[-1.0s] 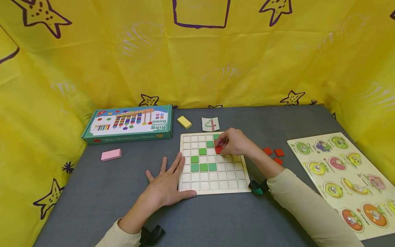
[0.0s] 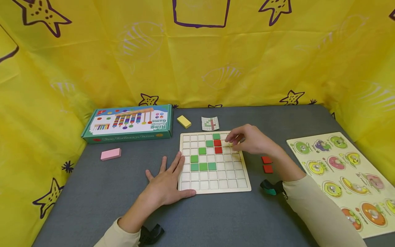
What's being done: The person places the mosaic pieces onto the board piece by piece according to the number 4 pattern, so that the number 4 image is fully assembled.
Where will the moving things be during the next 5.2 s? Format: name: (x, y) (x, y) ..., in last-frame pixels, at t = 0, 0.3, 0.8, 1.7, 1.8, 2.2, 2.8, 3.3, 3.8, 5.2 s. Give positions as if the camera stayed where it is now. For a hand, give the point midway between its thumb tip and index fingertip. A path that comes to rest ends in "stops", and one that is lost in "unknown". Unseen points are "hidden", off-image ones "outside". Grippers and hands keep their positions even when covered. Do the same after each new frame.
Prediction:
red square mosaic tile: (267, 150) (267, 150) (267, 150) (265, 149) (265, 149) (265, 148) (264, 145) (262, 144) (259, 144) (223, 151)
right hand: (229, 146) (248, 146) (266, 148) (266, 151) (265, 150) (264, 149) (263, 147) (261, 145) (258, 145) (222, 153)

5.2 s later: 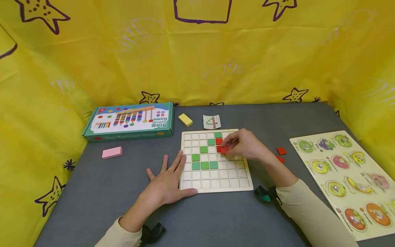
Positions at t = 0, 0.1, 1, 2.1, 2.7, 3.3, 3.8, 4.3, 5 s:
right hand: (224, 152) (222, 153) (222, 158) (232, 150) (255, 145) (272, 146) (278, 150) stops

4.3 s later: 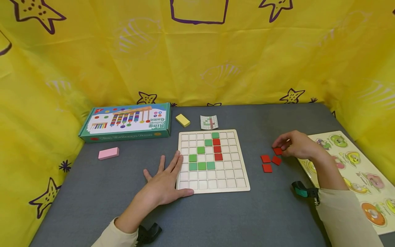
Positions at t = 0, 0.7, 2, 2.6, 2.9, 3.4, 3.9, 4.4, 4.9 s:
red square mosaic tile: (278, 151) (277, 150) (273, 146) (265, 145) (257, 146) (242, 148) (227, 155) (220, 162) (219, 164)
right hand: (278, 153) (276, 152) (271, 147) (264, 146) (255, 148) (240, 150) (225, 158) (220, 164) (220, 166)

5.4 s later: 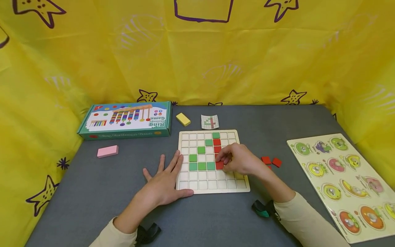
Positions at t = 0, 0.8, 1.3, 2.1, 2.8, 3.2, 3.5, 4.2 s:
red square mosaic tile: (266, 160) (266, 160) (266, 160) (266, 160) (265, 160) (263, 157) (261, 155) (256, 153)
right hand: (221, 167) (224, 163) (235, 153) (263, 156) (266, 161) (264, 159) (261, 158) (256, 155)

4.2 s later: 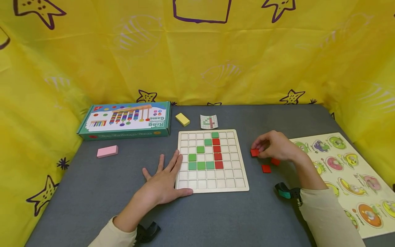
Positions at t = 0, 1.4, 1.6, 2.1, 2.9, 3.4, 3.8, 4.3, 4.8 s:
red square mosaic tile: (255, 152) (235, 159) (231, 162) (223, 169) (220, 173) stops
right hand: (255, 154) (233, 162) (230, 164) (223, 173) (220, 176) (220, 176) (220, 174) (230, 165) (252, 160)

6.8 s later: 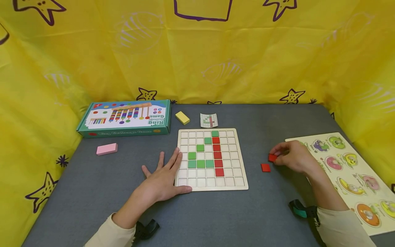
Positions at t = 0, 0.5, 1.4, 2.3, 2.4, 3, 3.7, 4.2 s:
red square mosaic tile: (273, 158) (262, 159) (228, 173) (220, 181) stops
right hand: (272, 161) (260, 161) (227, 176) (219, 183) (220, 183) (225, 177) (246, 167) (259, 165)

